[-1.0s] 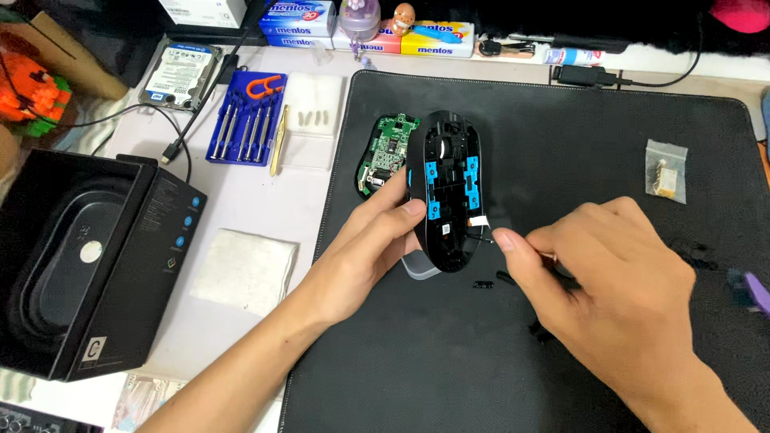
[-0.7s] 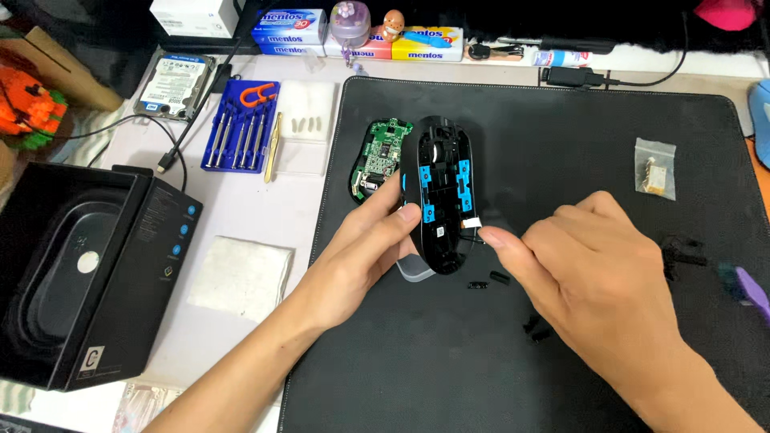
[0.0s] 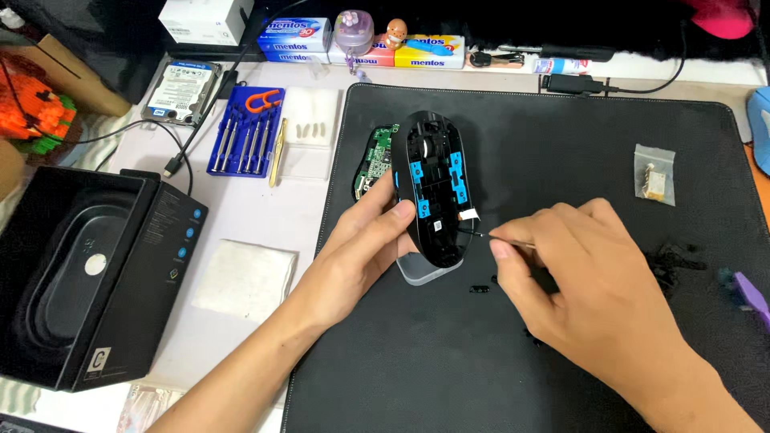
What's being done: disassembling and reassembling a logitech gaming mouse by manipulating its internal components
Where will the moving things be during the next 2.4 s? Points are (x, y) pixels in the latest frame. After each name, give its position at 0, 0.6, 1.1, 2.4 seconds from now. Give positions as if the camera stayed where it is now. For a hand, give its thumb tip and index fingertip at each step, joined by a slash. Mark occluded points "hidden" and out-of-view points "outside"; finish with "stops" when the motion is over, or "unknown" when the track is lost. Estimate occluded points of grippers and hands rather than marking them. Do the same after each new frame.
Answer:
black mouse shell with blue parts: (433, 189) (438, 189) (378, 167) (370, 121)
silver precision screwdriver: (527, 245) (536, 252) (550, 242) (480, 235)
left hand: (410, 205)/(440, 158) (412, 208)/(436, 149) (321, 141)/(390, 116) (334, 151)/(360, 135)
right hand: (504, 245)/(509, 249) (514, 253)/(516, 272) (560, 239)/(557, 249) (470, 242)/(477, 236)

